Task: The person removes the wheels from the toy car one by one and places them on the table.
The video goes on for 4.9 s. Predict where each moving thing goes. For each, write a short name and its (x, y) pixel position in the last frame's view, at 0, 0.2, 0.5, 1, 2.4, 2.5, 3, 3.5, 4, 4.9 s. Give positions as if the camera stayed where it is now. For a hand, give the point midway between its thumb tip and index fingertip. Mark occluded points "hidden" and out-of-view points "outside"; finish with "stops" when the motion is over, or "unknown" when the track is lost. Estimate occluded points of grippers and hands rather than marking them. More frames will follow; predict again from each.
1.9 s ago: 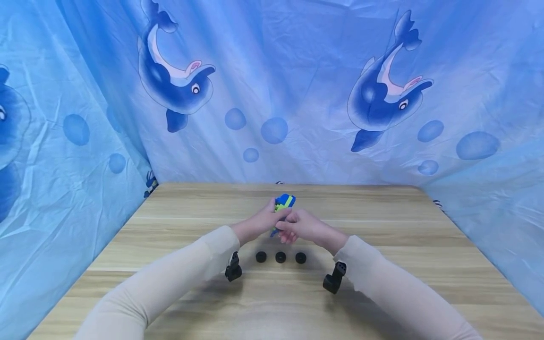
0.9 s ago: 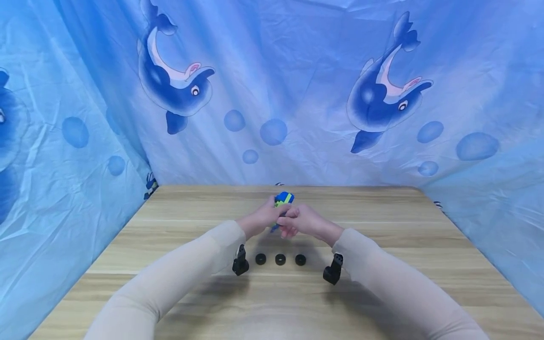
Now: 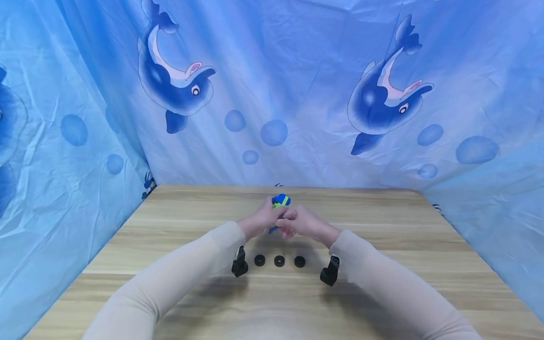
blue and green toy car: (278, 211) (277, 211) (274, 208) (269, 212) (278, 224) (278, 225) (277, 227) (276, 229) (277, 228) (289, 221)
black toy wheel: hidden hidden (279, 215) (288, 219) (322, 244) (323, 246) (322, 260) stops
left hand: (276, 203) (276, 204) (271, 200) (265, 203) (278, 215) (279, 216) (278, 219) (277, 221) (278, 220) (294, 219)
right hand: (274, 229) (273, 229) (273, 224) (282, 224) (318, 243) (318, 247) (316, 260) (315, 256) (314, 240) (290, 212)

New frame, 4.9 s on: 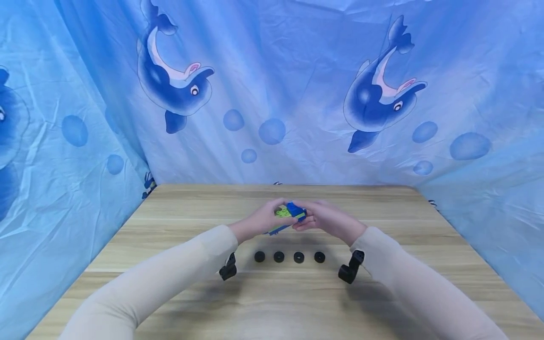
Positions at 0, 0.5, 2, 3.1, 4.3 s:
blue and green toy car: (287, 216) (283, 214) (292, 192) (290, 210) (288, 213)
left hand: (292, 215) (288, 215) (269, 192) (270, 211) (269, 214)
right hand: (288, 208) (285, 208) (300, 190) (298, 208) (298, 212)

